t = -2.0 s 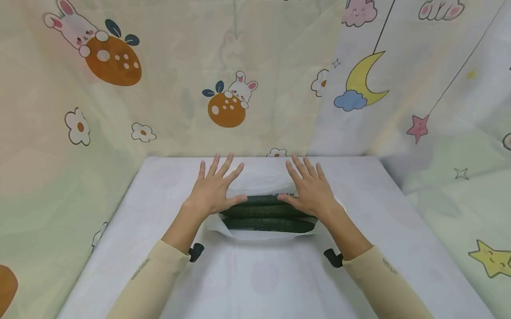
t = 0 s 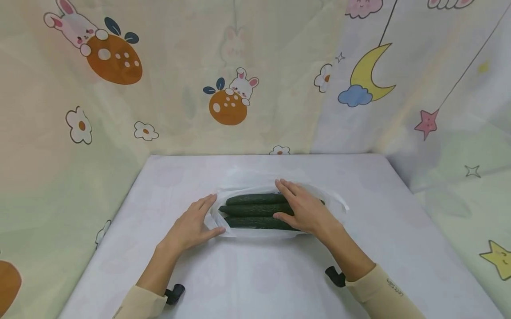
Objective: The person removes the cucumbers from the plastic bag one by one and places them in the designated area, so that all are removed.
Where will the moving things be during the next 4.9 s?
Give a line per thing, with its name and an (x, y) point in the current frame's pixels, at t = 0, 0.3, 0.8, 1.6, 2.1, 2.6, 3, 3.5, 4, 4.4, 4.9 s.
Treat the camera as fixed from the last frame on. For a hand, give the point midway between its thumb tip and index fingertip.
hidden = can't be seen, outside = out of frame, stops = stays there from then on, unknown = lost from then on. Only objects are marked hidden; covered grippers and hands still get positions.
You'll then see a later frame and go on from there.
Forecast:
dark green cucumber: (270, 210) (270, 210) (270, 210) (271, 210) (271, 211) (266, 208) (264, 203) (268, 193) (282, 186) (299, 183) (324, 180)
left hand: (220, 214) (219, 218) (218, 220) (218, 224) stops
right hand: (277, 199) (275, 203) (271, 208) (269, 214) (266, 215) (261, 213) (258, 208) (264, 196) (280, 188) (297, 181) (324, 174)

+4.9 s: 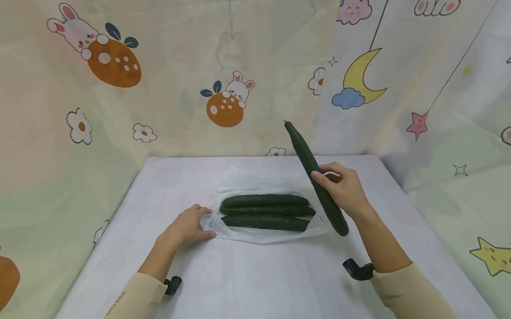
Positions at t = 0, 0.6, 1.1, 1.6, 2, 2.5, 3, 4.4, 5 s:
dark green cucumber: (317, 179) (345, 177) (358, 185) (384, 191) (391, 199) (383, 199) (382, 199) (387, 205) (387, 205)
right hand: (317, 173) (344, 170) (359, 177) (387, 181) (394, 189) (391, 194) (385, 186) (334, 169) (308, 166)

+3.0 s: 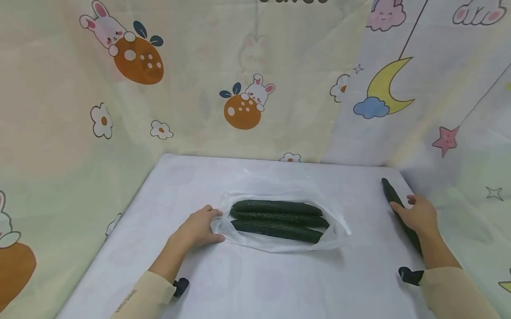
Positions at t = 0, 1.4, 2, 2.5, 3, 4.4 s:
dark green cucumber: (402, 215) (410, 225) stops
right hand: (406, 202) (353, 180) (325, 176) (295, 184) (280, 198) (272, 227)

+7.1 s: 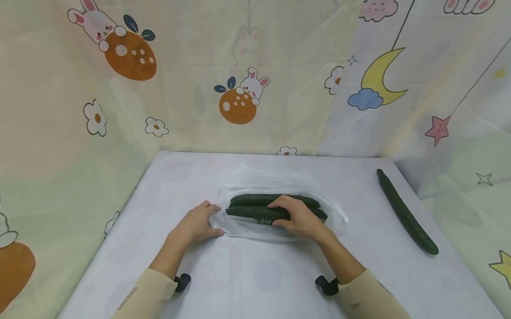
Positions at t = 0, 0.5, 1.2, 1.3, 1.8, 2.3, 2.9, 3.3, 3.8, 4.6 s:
dark green cucumber: (275, 214) (276, 205) (276, 189) (278, 187) (293, 184) (327, 174) (359, 181) (374, 190) (382, 202) (391, 209)
right hand: (272, 218) (276, 208) (274, 189) (276, 187) (290, 179) (325, 165) (358, 169) (376, 179) (385, 191) (391, 195)

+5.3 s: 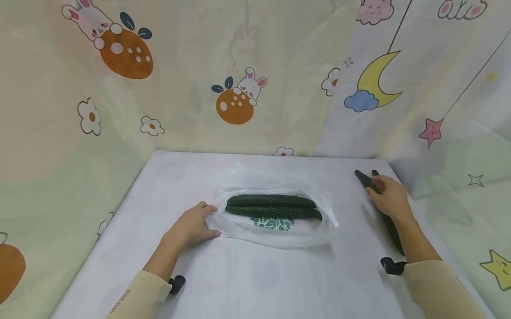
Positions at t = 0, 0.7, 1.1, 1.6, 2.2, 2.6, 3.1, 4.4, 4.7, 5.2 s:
right hand: (374, 183) (349, 177) (335, 172) (315, 169) (291, 175) (279, 182) (271, 193) (273, 197) stops

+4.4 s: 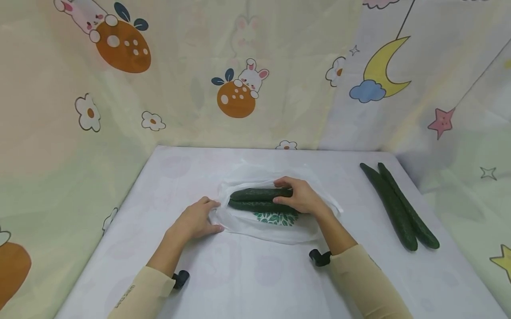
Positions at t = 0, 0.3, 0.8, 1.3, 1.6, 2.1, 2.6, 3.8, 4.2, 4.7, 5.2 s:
dark green cucumber: (274, 193) (273, 194) (274, 194) (272, 196) (265, 196) (266, 188) (275, 176) (319, 168) (338, 172) (367, 179) (377, 194)
right hand: (276, 193) (274, 195) (273, 195) (270, 197) (264, 198) (266, 191) (276, 178) (318, 167) (338, 170) (371, 176) (381, 187)

